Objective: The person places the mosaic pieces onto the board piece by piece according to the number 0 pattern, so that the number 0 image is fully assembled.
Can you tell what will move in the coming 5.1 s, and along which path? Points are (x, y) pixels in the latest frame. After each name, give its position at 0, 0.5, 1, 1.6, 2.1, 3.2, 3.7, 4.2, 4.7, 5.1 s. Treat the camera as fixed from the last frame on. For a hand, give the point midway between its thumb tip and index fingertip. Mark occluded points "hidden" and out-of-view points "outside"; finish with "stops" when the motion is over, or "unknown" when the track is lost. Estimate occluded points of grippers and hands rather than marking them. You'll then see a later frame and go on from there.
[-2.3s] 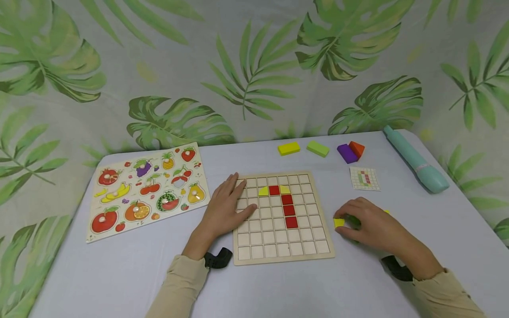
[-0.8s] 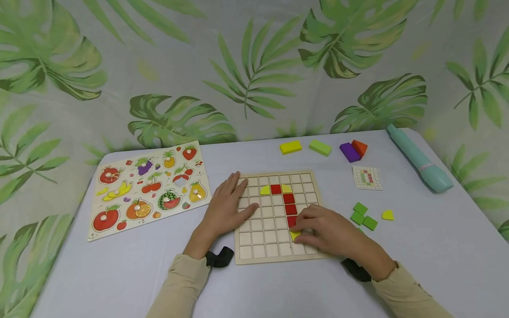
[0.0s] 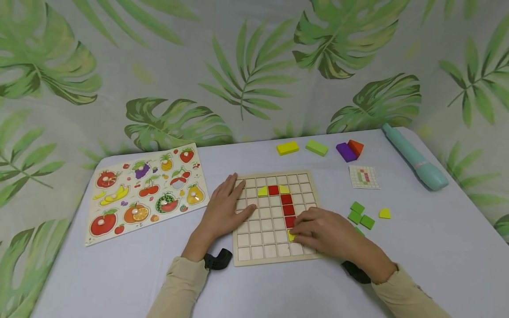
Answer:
green square mosaic piece: (357, 208) (357, 208) (357, 208) (357, 208) (351, 205) (292, 222) (281, 235) stops
right hand: (297, 237) (333, 220) (374, 212) (365, 212) (353, 206) (294, 223) (283, 236) (291, 232) (336, 205) (364, 203)

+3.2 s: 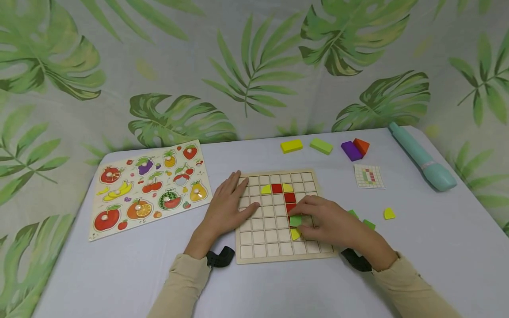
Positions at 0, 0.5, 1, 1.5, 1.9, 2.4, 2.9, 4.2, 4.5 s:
yellow quarter-circle mosaic piece: (389, 214) (389, 214) (389, 214) (389, 214) (389, 214) (389, 212) (366, 205) (326, 205) (301, 213)
green square mosaic piece: (296, 221) (285, 234) stops
right hand: (297, 223) (286, 236) (294, 231) (340, 205) (369, 203) (384, 210) (365, 207) (326, 207) (302, 216)

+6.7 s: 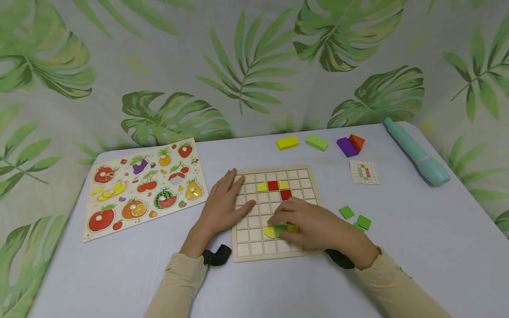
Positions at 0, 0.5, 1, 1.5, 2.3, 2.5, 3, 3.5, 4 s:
green square mosaic piece: (346, 212) (346, 212) (346, 211) (339, 208) (296, 207) (286, 208) (271, 217) (267, 220) (266, 220)
right hand: (277, 230) (316, 213) (345, 213) (339, 210) (296, 210) (287, 211) (271, 218) (269, 223) (276, 219)

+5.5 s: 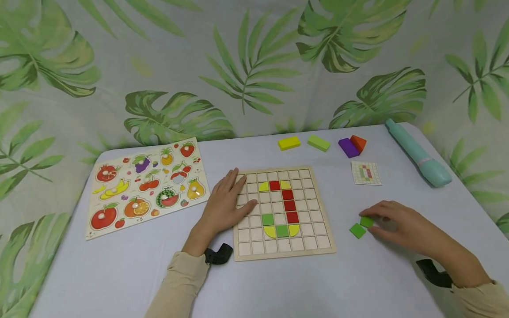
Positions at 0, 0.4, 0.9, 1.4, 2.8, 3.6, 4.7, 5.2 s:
green square mosaic piece: (366, 222) (350, 211) (317, 203) (283, 205) (266, 208) stops
green square mosaic piece: (357, 231) (357, 231) (357, 231) (357, 231) (357, 231) (358, 226) (323, 204) (293, 197)
right hand: (367, 223) (350, 213) (317, 205) (284, 206) (325, 209) (356, 226) (326, 206) (296, 198)

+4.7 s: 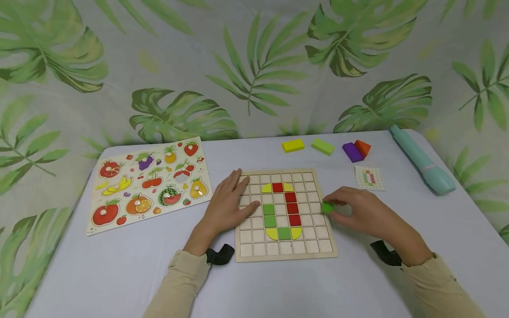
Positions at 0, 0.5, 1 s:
green square mosaic piece: (328, 208) (298, 199) (272, 197)
right hand: (329, 210) (299, 200) (277, 198)

